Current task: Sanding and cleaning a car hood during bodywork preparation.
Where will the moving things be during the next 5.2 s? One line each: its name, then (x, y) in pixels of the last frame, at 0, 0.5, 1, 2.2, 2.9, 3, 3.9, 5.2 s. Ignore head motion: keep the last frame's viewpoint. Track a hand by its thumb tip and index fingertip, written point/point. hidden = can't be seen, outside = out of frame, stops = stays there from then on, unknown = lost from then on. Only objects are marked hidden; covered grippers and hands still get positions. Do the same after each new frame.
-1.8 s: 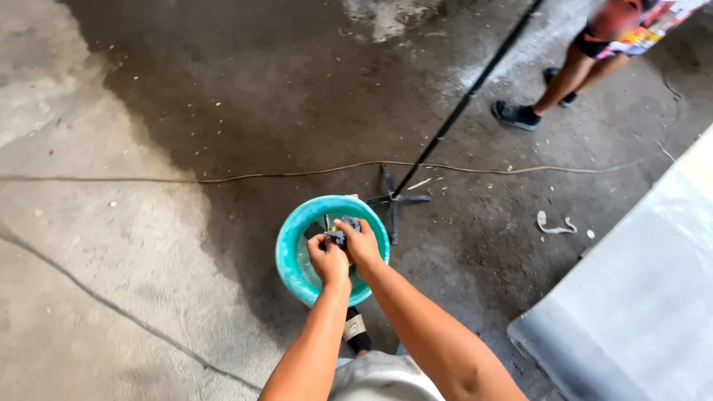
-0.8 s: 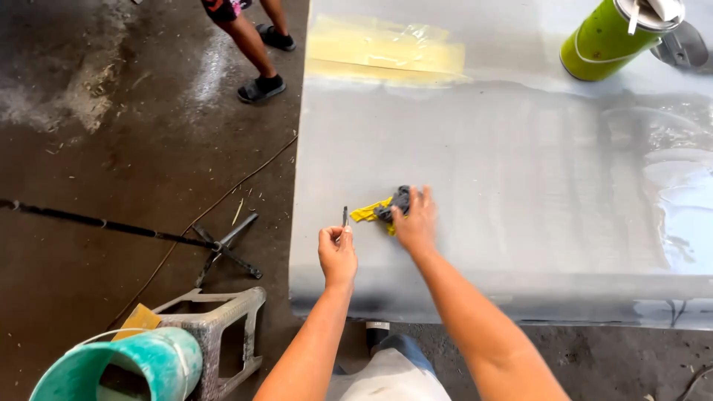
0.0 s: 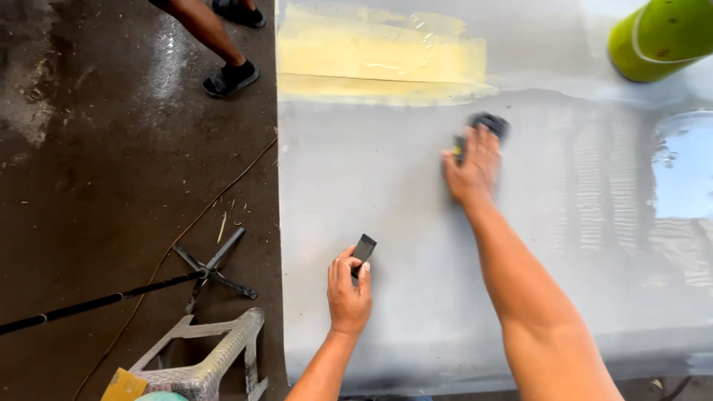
small black sanding block: (361, 253) (326, 186) (334, 150) (377, 168) (331, 145) (348, 154) (337, 123) (305, 136)
dark grey and yellow rag: (480, 136) (388, 218) (521, 174) (508, 168) (415, 142) (416, 139) stops
left hand: (366, 264)/(358, 264) (330, 199)/(324, 191) (339, 166)/(338, 160) (364, 182)/(367, 174) (333, 163)/(333, 160) (342, 174)/(341, 171) (331, 136)/(335, 135) (303, 149)/(302, 138)
right hand: (447, 155)/(472, 128) (401, 244)/(391, 218) (497, 199)/(515, 176) (477, 187)/(494, 168) (398, 169)/(406, 145) (400, 168)/(409, 144) stops

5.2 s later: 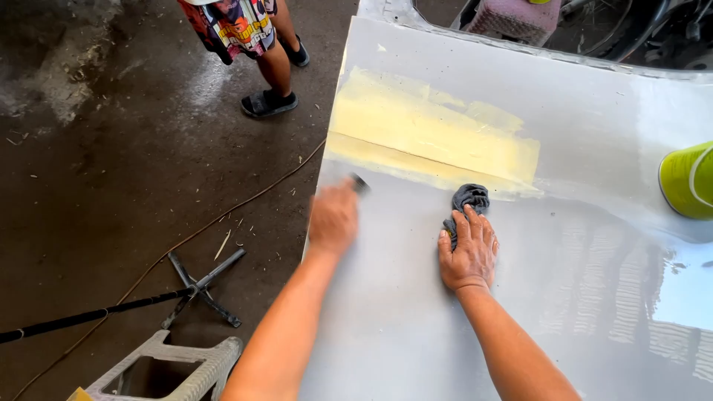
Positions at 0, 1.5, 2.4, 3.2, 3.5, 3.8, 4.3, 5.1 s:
small black sanding block: (355, 186) (384, 235) (386, 253) (356, 235) (330, 237) (410, 297) (406, 249) (420, 229)
dark grey and yellow rag: (466, 209) (466, 212) (467, 212) (466, 236) (464, 238) stops
left hand: (350, 199)/(351, 187) (379, 250)/(378, 251) (383, 271)/(379, 269) (356, 250)/(355, 250) (334, 253)/(333, 247) (389, 302)/(388, 301) (414, 293)/(401, 253) (414, 267)/(409, 227)
right hand: (443, 235)/(456, 213) (442, 233)/(460, 210) (444, 233)/(464, 210) (444, 263)/(463, 237) (442, 265)/(461, 239) stops

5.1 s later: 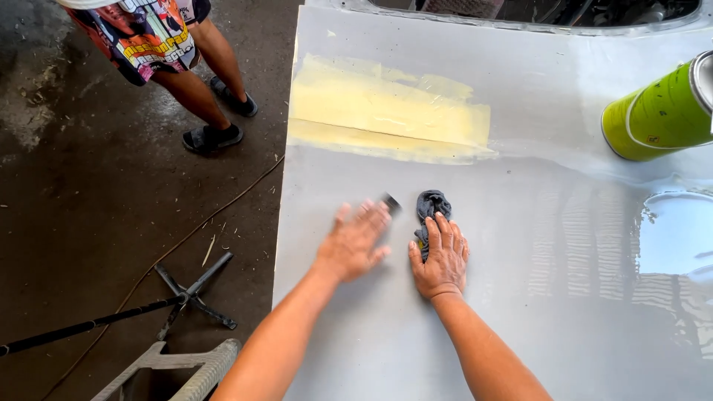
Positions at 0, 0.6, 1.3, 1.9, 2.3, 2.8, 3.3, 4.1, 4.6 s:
small black sanding block: (387, 208) (318, 173) (343, 174) (457, 164) (432, 153) (501, 150) (553, 162) (499, 155) (528, 155)
dark grey and yellow rag: (430, 216) (431, 218) (445, 220) (556, 209) stops
left hand: (384, 245)/(377, 208) (350, 199)/(321, 176) (373, 204)/(345, 178) (485, 203)/(458, 169) (468, 177)/(435, 154) (539, 183)/(499, 153) (578, 197)/(541, 159) (542, 188)/(494, 158) (567, 192)/(522, 158)
right hand: (411, 245)/(428, 218) (413, 246)/(429, 220) (439, 246)/(449, 219) (533, 224)/(557, 204) stops

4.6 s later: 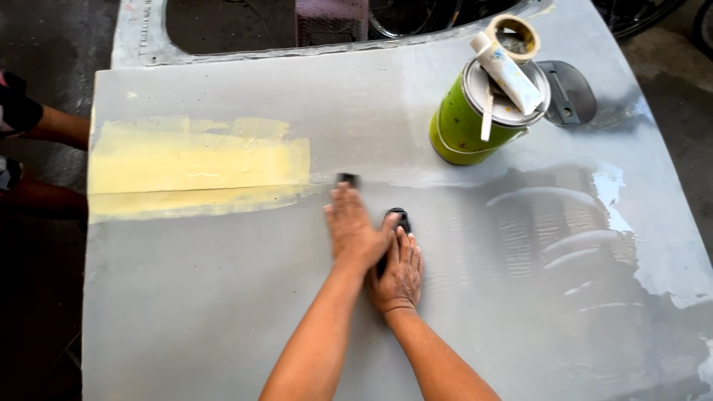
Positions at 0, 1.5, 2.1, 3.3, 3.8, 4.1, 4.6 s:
small black sanding block: (348, 184) (318, 182) (390, 183) (426, 186) (398, 175) (415, 174) (416, 177)
dark grey and yellow rag: (393, 232) (467, 208) (464, 207) (484, 200) stops
left hand: (394, 214)/(347, 187) (367, 208)/(323, 186) (424, 224)/(390, 187) (438, 220)/(421, 191) (422, 206)/(403, 180) (437, 207)/(417, 180) (436, 208)/(420, 183)
right hand: (373, 255)/(395, 228) (445, 223)/(468, 205) (444, 222)/(466, 205) (475, 212)/(488, 194) stops

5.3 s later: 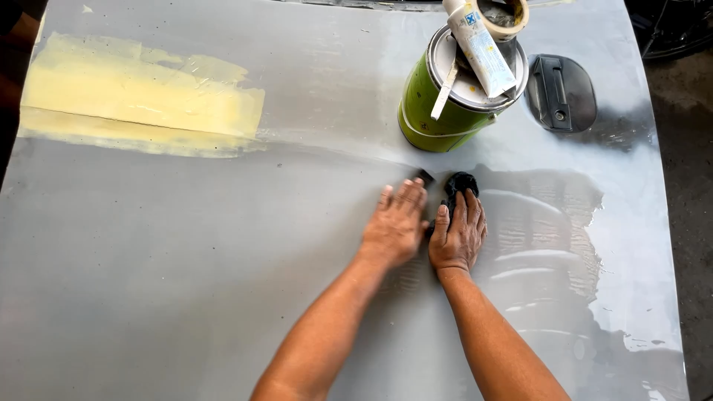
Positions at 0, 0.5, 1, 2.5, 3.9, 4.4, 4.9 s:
small black sanding block: (421, 182) (435, 186) (441, 185) (389, 160) (354, 208) (341, 176) (366, 167)
dark grey and yellow rag: (457, 196) (462, 198) (464, 197) (459, 198) (466, 245) (489, 251) (491, 251)
left hand: (422, 218)/(417, 184) (430, 218)/(423, 183) (438, 218)/(441, 191) (396, 198)/(388, 163) (379, 253)/(356, 214) (374, 213)/(342, 180) (395, 203)/(371, 173)
right hand: (443, 207)/(460, 192) (446, 208)/(463, 194) (450, 208)/(463, 194) (450, 208)/(465, 190) (451, 250)/(475, 234) (478, 257)/(499, 238) (482, 260)/(500, 238)

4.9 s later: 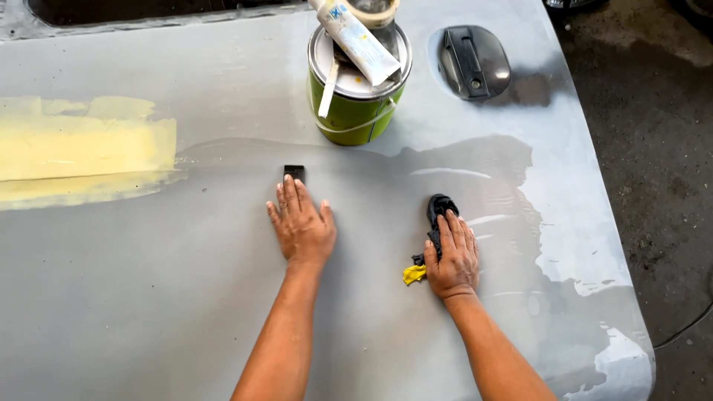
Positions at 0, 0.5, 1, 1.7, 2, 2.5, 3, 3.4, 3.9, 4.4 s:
small black sanding block: (294, 177) (299, 176) (319, 173) (388, 175) (312, 175) (321, 174) (387, 179) (477, 185) (479, 179) (433, 245)
dark grey and yellow rag: (436, 229) (433, 229) (434, 226) (432, 228) (434, 229) (440, 228) (474, 230) (519, 227) stops
left hand: (332, 205)/(302, 181) (331, 202)/(300, 180) (362, 203)/(330, 176) (425, 215)/(391, 178) (357, 203)/(313, 178) (365, 205)/(321, 179) (420, 214)/(386, 183) (492, 226)/(468, 187) (492, 217)/(468, 178) (461, 290)/(431, 251)
right hand: (429, 241)/(442, 215) (428, 239)/(440, 213) (429, 239)/(442, 212) (427, 240)/(442, 214) (428, 238)/(443, 213) (432, 238)/(448, 213) (473, 241)/(482, 216) (508, 239)/(522, 218) (507, 239)/(522, 219) (498, 243)/(519, 221)

